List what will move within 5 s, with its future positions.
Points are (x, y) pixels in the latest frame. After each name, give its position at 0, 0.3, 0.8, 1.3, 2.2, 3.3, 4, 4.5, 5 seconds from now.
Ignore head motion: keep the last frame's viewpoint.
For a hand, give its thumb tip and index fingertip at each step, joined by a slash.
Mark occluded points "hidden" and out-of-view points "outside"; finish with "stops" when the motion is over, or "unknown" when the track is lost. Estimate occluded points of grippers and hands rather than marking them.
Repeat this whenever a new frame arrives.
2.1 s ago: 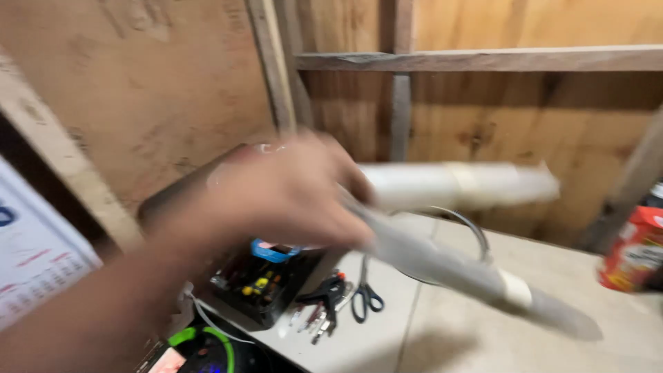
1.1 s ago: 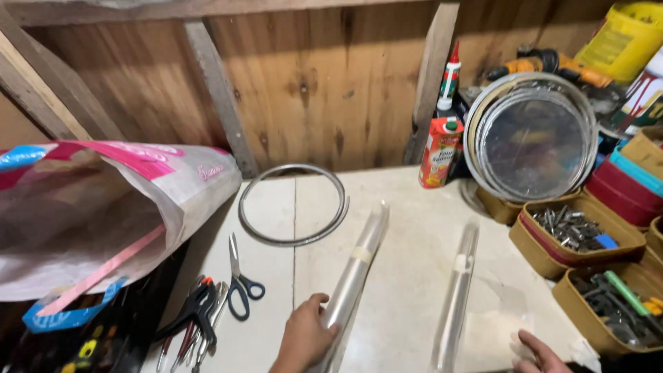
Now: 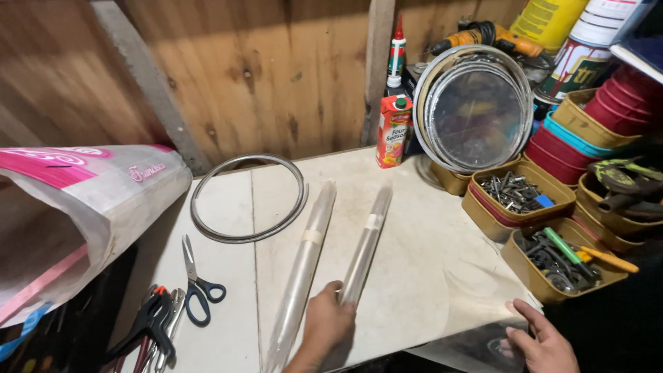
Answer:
clear plastic roll with yellowish tape band: (308, 251) (308, 251) (308, 251) (308, 251) (302, 250) (284, 225) stops
clear plastic roll with torn white tape band: (370, 234) (382, 229) (419, 254) (445, 272) (437, 279) (411, 281) (386, 287) (402, 263) (407, 259)
flat clear plastic sheet: (480, 309) (450, 299) (330, 302) (330, 302) (330, 302) hidden (303, 288) (304, 300) (304, 300)
left hand: (352, 302)/(343, 282) (349, 308)/(351, 307) (349, 340)/(348, 320) (346, 335)/(333, 320) (301, 317)/(290, 308) (334, 326)/(326, 311) (340, 329)/(328, 306) (388, 366)/(382, 342) (368, 366)/(368, 340)
right hand: (509, 325)/(514, 302) (469, 317)/(471, 298) (393, 267)/(381, 263) (407, 261)/(397, 265) (401, 277)/(396, 282) (382, 294)/(375, 286) (378, 320)/(383, 315) (399, 275)/(379, 283) (416, 259)/(390, 271)

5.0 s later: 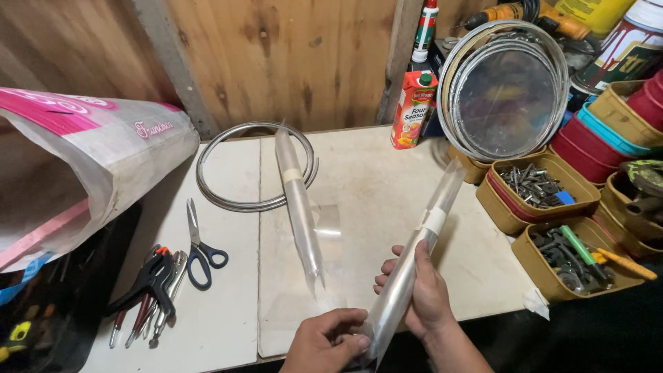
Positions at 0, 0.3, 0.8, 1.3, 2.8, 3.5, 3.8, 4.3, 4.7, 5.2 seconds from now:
clear plastic roll with yellowish tape band: (294, 192) (294, 192) (294, 192) (294, 192) (294, 192) (289, 189) (276, 177) (218, 164) (212, 176) (212, 176)
clear plastic roll with torn white tape band: (425, 235) (425, 239) (415, 240) (421, 241) (400, 240) (386, 260) (386, 256) stops
left hand: (366, 340)/(367, 316) (368, 344)/(366, 314) (368, 347)/(369, 333) (342, 317)/(347, 329) (357, 345)/(370, 332) (321, 245)/(293, 227) (291, 229)/(270, 214) (222, 216)/(213, 204) (262, 222)/(250, 205) (382, 311)/(372, 301)
right hand: (426, 240)/(396, 250) (424, 241)/(398, 253) (415, 247)/(390, 260) (408, 252)/(390, 262) (414, 252)/(381, 264) (386, 271)/(378, 295) (386, 271)/(376, 292) (401, 281)/(376, 278) (405, 279)/(377, 280) (400, 276)/(367, 274)

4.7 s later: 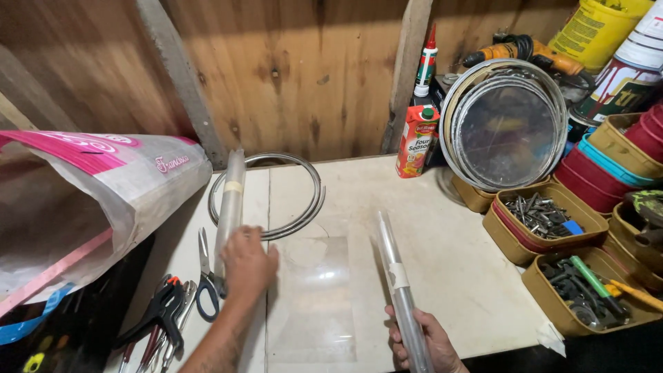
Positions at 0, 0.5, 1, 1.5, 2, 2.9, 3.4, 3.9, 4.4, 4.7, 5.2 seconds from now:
clear plastic roll with torn white tape band: (400, 286) (400, 284) (360, 276) (255, 264) (249, 267) (232, 268) (234, 269) (240, 269) (409, 292) (414, 293) (422, 293)
flat clear plastic sheet: (316, 298) (316, 298) (316, 298) (316, 298) (310, 304) (313, 309) (317, 305) (320, 303) (312, 305) (316, 284) (338, 272)
left hand: (273, 251)/(261, 235) (392, 345)/(382, 334) (354, 358)/(352, 333) (265, 323)/(272, 333) (246, 322)/(274, 318) (230, 321)/(262, 316) (234, 322)/(263, 316) (249, 330)/(267, 325) (328, 344)/(330, 367) (306, 319)/(296, 338) (293, 303)/(297, 291)
right hand: (416, 310)/(387, 311) (410, 307)/(376, 304) (384, 318)/(372, 312) (335, 352)/(336, 343) (330, 352)/(332, 346) (332, 328)/(340, 346) (322, 366)/(335, 347) (321, 365)/(333, 350) (382, 320)/(373, 318) (396, 316)/(383, 323) (405, 311)/(392, 321)

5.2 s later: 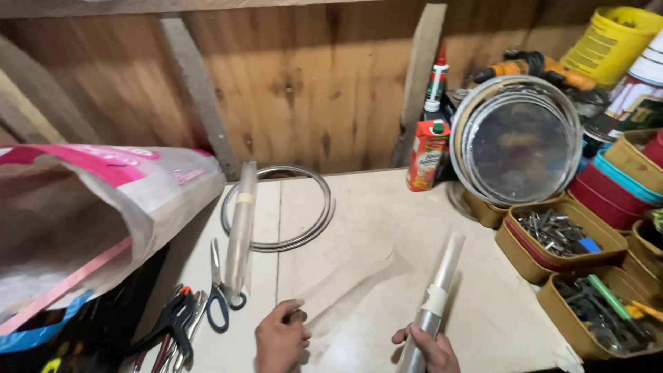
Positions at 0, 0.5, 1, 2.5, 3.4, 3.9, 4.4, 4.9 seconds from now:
clear plastic roll with torn white tape band: (432, 309) (435, 306) (427, 291) (436, 270) (429, 293) (432, 287) (438, 284) (380, 303)
flat clear plastic sheet: (347, 285) (293, 215) stops
left hand: (301, 314)/(306, 303) (287, 257)/(276, 254) outside/(392, 366) outside/(361, 363) (353, 371)/(360, 368) outside/(358, 372) outside/(351, 371) (349, 344)/(357, 337)
right hand: (414, 326)/(401, 337) (424, 317)/(415, 334) (427, 301)/(403, 310) (404, 297)/(417, 296) (402, 294)/(407, 308) (405, 294)/(410, 304) (408, 306)/(410, 293) (371, 342)/(365, 329)

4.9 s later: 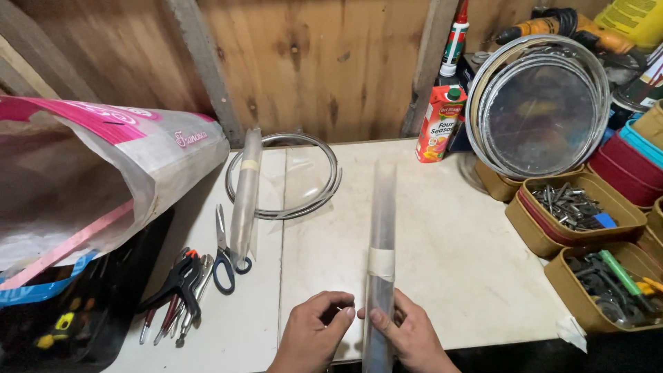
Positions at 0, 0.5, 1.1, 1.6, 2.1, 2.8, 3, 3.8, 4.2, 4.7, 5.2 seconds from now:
clear plastic roll with torn white tape band: (381, 273) (353, 287) (335, 302) (346, 321) (350, 329) (370, 293) (372, 291) (378, 284) (364, 275) (383, 289) (376, 298)
left hand: (348, 311)/(356, 304) (354, 302)/(355, 302) (353, 310)/(344, 289) (352, 337)/(356, 301) (357, 343)/(363, 302) (358, 337)/(348, 295) (360, 333)/(361, 312) (368, 341)/(373, 317) (352, 326)/(372, 311) (354, 328)/(345, 290) (351, 330)/(354, 299)
right hand: (371, 310)/(366, 297) (356, 333)/(373, 287) (356, 338)/(356, 306) (416, 270)/(429, 220) (409, 278)/(413, 244) (416, 263)/(406, 252) (398, 276)/(392, 261) (380, 297)/(392, 260) (383, 298)/(381, 265) (377, 303)/(380, 269) (378, 311)/(382, 277)

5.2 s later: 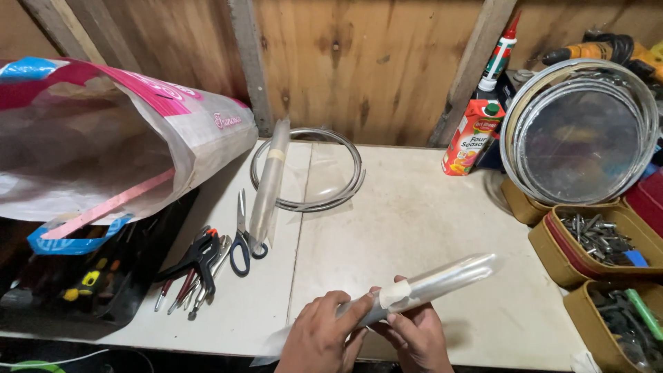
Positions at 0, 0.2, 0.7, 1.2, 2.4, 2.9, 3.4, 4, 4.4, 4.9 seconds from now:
clear plastic roll with torn white tape band: (390, 299) (394, 299) (395, 302) (394, 300) (398, 280) (388, 282) (384, 280) (375, 285) (382, 287) (383, 288)
left hand: (363, 328)/(370, 297) (367, 323)/(377, 299) (361, 325)/(376, 298) (365, 324)/(374, 298) (384, 298)/(382, 300) (368, 301)/(365, 304) (370, 298)/(364, 302) (362, 295)/(358, 307) (369, 300)/(360, 307) (369, 299)/(366, 311)
right hand: (390, 314)/(396, 281) (395, 312)/(401, 283) (394, 313)/(398, 286) (393, 312)/(394, 289) (402, 285)/(392, 261) (393, 285)/(383, 262) (386, 287)/(382, 260) (388, 286)/(365, 278) (391, 291)/(372, 280) (386, 302)/(373, 284)

